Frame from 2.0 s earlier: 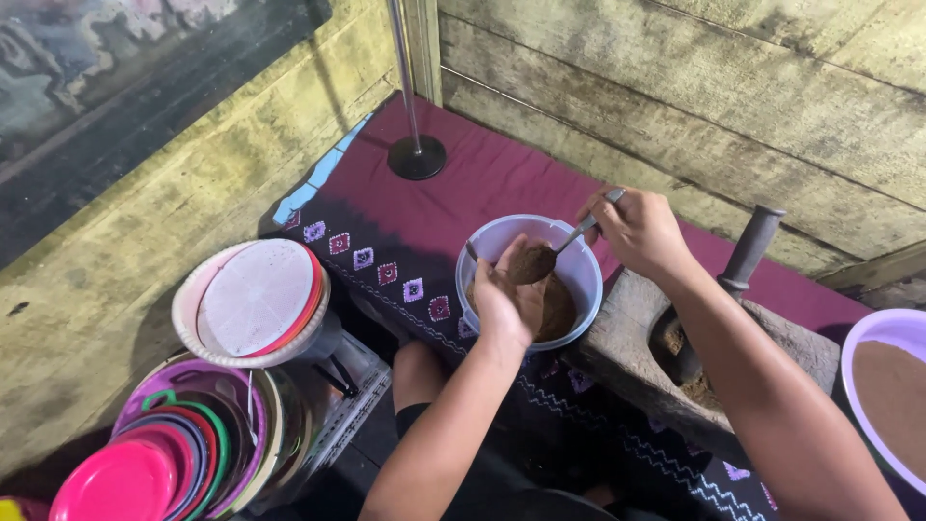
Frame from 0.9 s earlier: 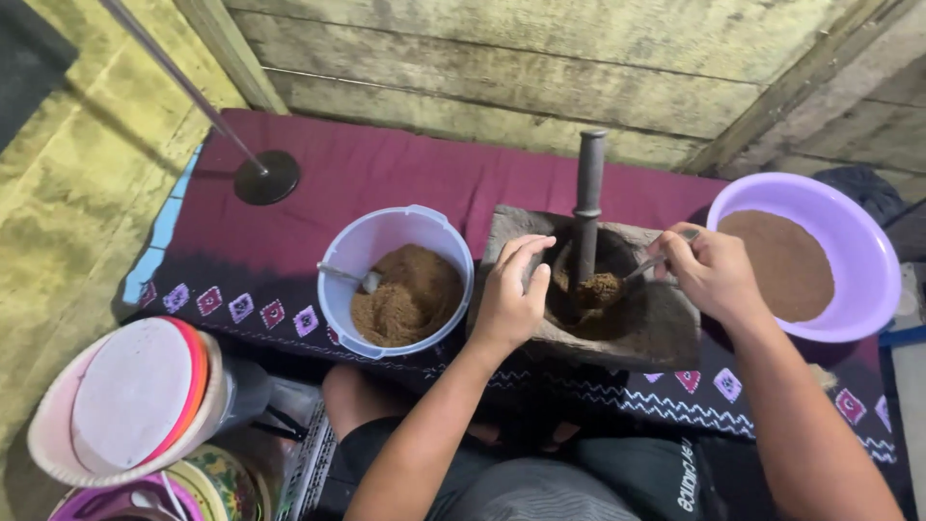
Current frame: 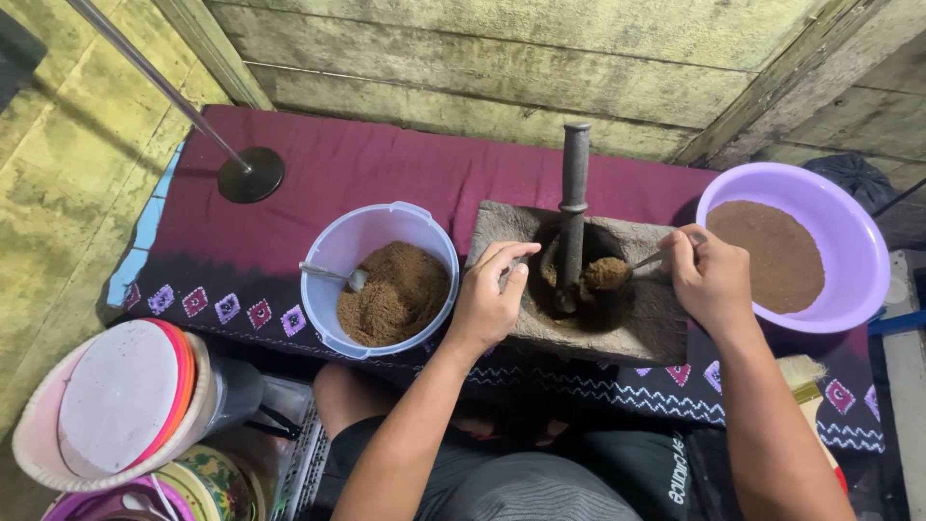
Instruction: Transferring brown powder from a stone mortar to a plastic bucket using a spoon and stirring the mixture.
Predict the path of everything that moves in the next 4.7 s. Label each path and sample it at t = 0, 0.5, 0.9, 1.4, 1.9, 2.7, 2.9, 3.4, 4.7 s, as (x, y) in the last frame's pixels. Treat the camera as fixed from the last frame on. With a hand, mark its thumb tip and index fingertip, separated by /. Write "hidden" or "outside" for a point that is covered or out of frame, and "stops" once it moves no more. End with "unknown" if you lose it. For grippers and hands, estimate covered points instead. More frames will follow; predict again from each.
metal spoon: (644, 260) (605, 245) (615, 258) (633, 266) (543, 258) (405, 282) (408, 270) (413, 267) (404, 232)
left hand: (521, 267)/(541, 249) (522, 267)/(541, 250) (521, 268)/(541, 251) (512, 266)/(530, 246) (340, 265)/(380, 297) (310, 267)/(331, 261) (308, 268)/(321, 255) (319, 269)/(321, 253) (330, 270)/(372, 229)
right hand: (676, 237)/(659, 247) (617, 255)/(614, 251) (620, 270)/(620, 265) (657, 264)/(651, 270) (593, 226)/(577, 232) (402, 280)/(405, 280) (410, 263)/(410, 263) (419, 241)/(418, 252) (418, 180)/(410, 203)

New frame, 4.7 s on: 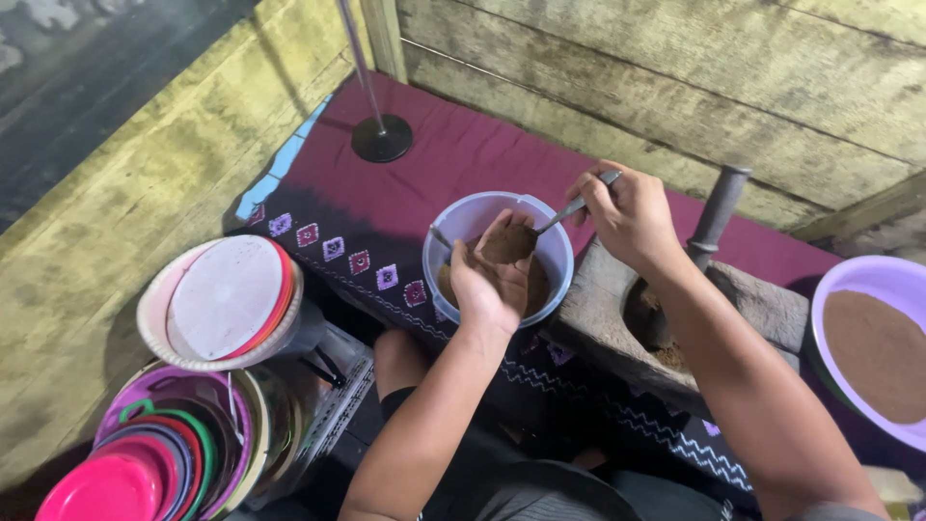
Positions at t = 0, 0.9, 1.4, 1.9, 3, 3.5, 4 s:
metal spoon: (554, 220) (726, 328) (722, 323) (741, 318) (561, 271) (512, 220) hidden
left hand: (458, 238)/(508, 211) (645, 269)/(669, 269) (645, 271)/(668, 273) (619, 253)/(640, 263) (472, 231)/(464, 226) (457, 225)/(452, 226) (459, 249)/(453, 251)
right hand: (587, 176)/(568, 195) (768, 314)/(748, 321) (766, 308)/(747, 318) (763, 358)/(749, 343) (576, 264)/(563, 272) (511, 225)/(504, 220) (517, 256)/(519, 258)

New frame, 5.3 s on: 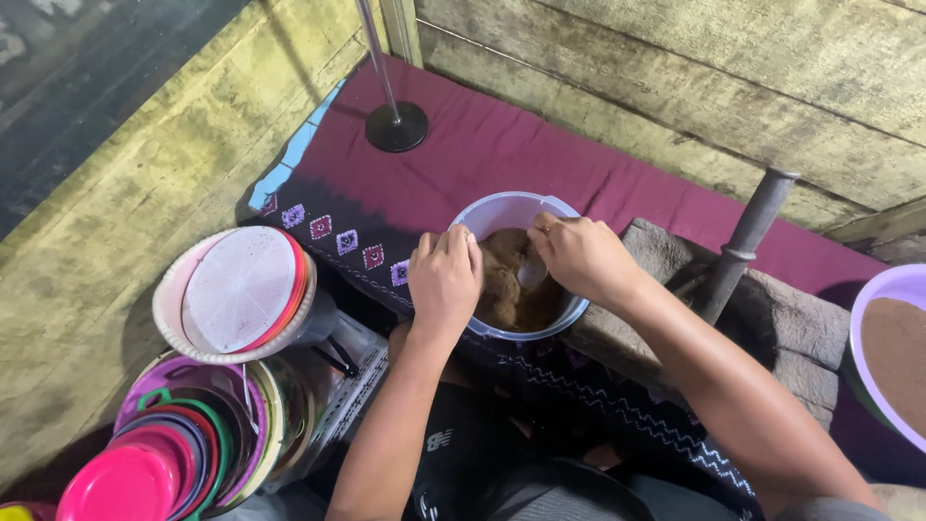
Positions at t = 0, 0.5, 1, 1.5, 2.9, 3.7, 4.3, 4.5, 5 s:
metal spoon: (532, 256) (508, 286) (545, 232) (530, 227) (526, 232) hidden hidden hidden hidden
left hand: (469, 237)/(465, 237) (469, 234)/(467, 235) (468, 235)/(464, 237) (487, 246)/(485, 251) (486, 251)/(473, 259) (485, 232)/(482, 230) stops
right hand: (530, 236)/(541, 243) (503, 282)/(497, 290) (545, 231)/(535, 234) (531, 224)/(532, 220) (530, 226)/(534, 224) (533, 249)/(539, 258) (527, 255)/(541, 258) (524, 239)/(524, 233) (508, 244)/(501, 243)

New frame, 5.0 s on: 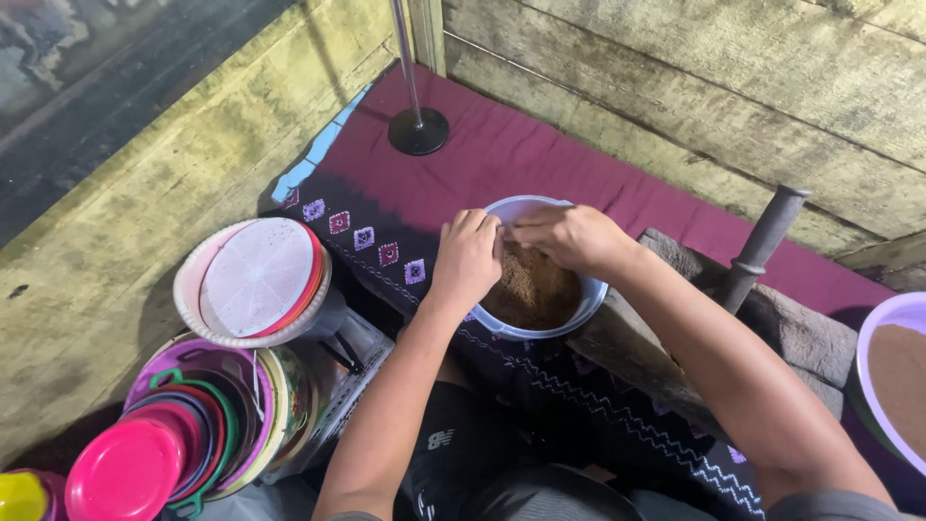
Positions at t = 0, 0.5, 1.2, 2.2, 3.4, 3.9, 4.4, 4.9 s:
metal spoon: hidden hidden (554, 266) (529, 265) (546, 261) (557, 266) (560, 259) (603, 216)
left hand: (500, 231)/(495, 232) (499, 233)/(494, 234) (501, 233)/(496, 238) (493, 228)/(494, 237) (498, 227)/(502, 226) (475, 228)/(482, 227) (478, 233)/(486, 213) (493, 242)/(536, 223)
right hand: (524, 246)/(517, 245) (544, 250)/(562, 253) (543, 249)/(553, 262) (531, 251)/(526, 257) (545, 265)/(553, 269) (553, 248)/(549, 264) (569, 229)/(564, 246) (619, 175)/(614, 201)

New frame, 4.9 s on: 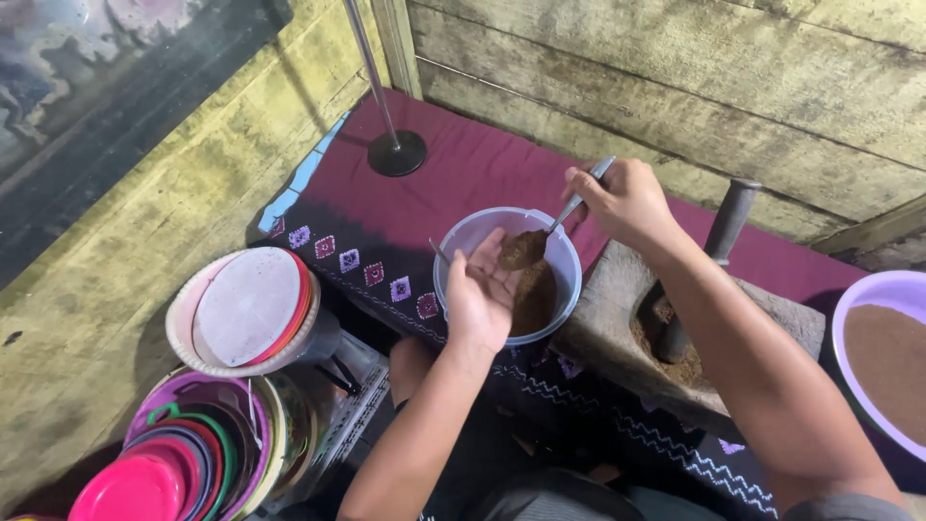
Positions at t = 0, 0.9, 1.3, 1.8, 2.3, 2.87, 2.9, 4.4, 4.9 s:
metal spoon: (560, 219) (744, 306) (754, 332) (762, 335) (777, 314) (738, 343) (736, 343) (535, 271) (531, 283)
small metal spoon: (441, 253) (441, 253) (441, 253) (441, 253) (441, 253) (441, 253) (441, 253) (487, 287) hidden
left hand: (461, 252)/(502, 230) (628, 254)/(664, 249) (635, 260)/(662, 248) (636, 260)/(666, 249) (639, 266)/(668, 255) (536, 285)/(552, 261) (520, 288)/(535, 261) (489, 268)/(484, 272) (464, 238)/(465, 243)
right hand: (570, 179)/(569, 204) (779, 262)/(767, 297) (787, 301)/(772, 323) (800, 299)/(789, 322) (791, 314)/(791, 322) (788, 342)/(763, 339) (787, 341)/(762, 338) (543, 268)/(552, 271) (534, 279)/(542, 280)

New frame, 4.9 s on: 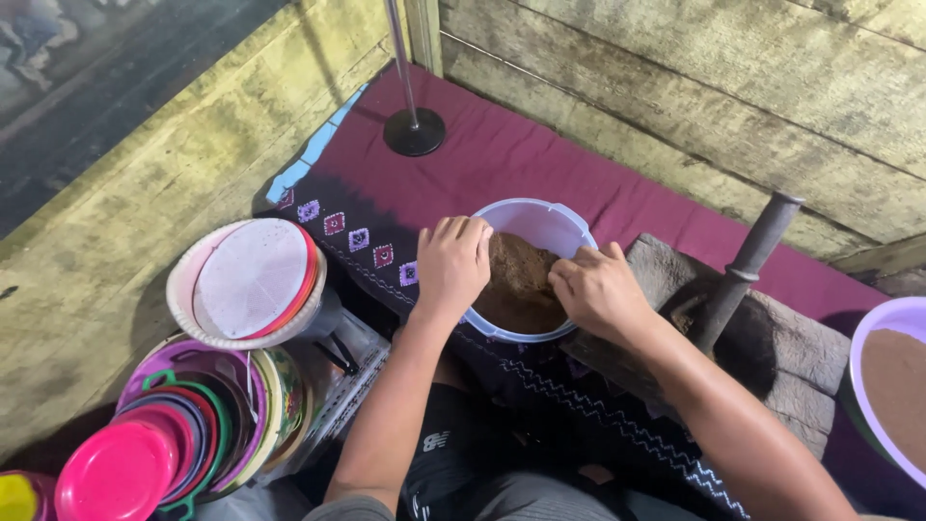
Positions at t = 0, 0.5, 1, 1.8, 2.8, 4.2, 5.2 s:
metal spoon: (550, 282) hidden hidden hidden (523, 263) (535, 229) (527, 259)
right hand: (554, 278)/(562, 280) (513, 268)/(519, 268) (540, 262)/(552, 265) (534, 265)/(550, 277) (533, 258)/(527, 265) (537, 236)/(526, 225) (535, 255)/(545, 255)

